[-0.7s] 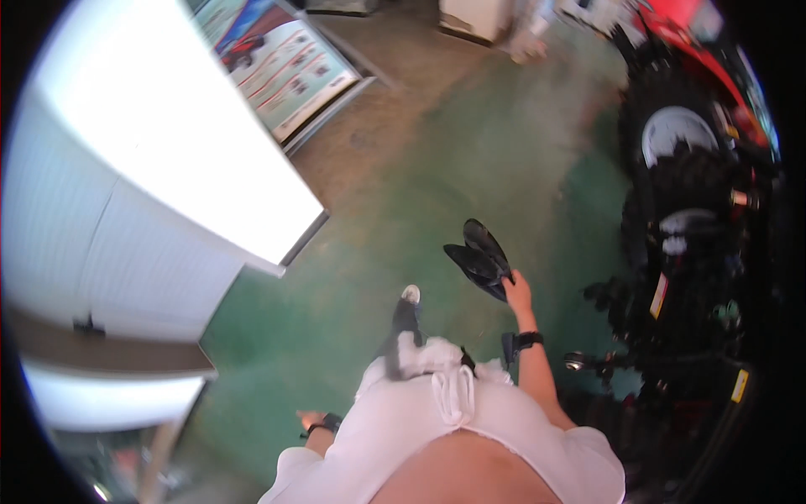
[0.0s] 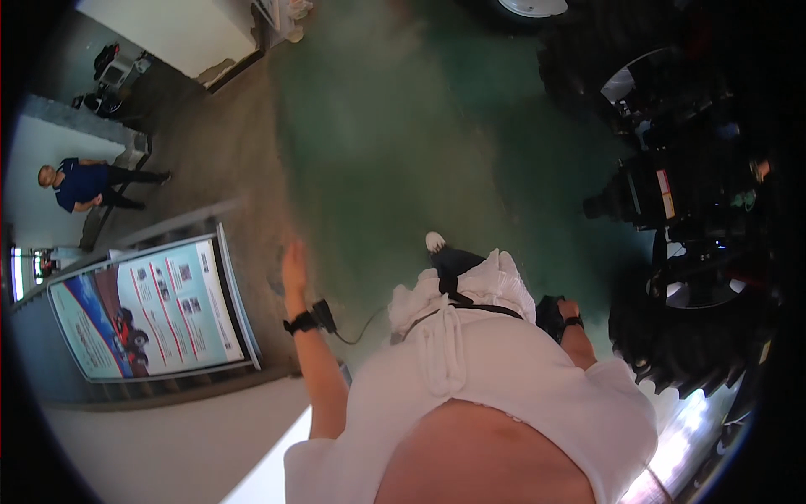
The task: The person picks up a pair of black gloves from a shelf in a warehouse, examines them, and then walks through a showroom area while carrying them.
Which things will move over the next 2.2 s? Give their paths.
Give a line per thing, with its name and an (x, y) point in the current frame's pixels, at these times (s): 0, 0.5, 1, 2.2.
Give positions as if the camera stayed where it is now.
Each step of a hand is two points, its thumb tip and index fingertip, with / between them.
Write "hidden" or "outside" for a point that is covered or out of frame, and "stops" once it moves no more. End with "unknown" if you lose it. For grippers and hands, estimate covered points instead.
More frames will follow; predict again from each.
pair of black gloves: (549, 311) (447, 115) (417, 134) (190, 81)
left hand: (300, 247)/(298, 246) (316, 292)/(317, 290) (237, 129)/(243, 132) (144, 123)/(145, 126)
right hand: (555, 296)/(561, 292) (462, 130)/(470, 125) (416, 125)/(426, 127) (186, 76)/(189, 73)

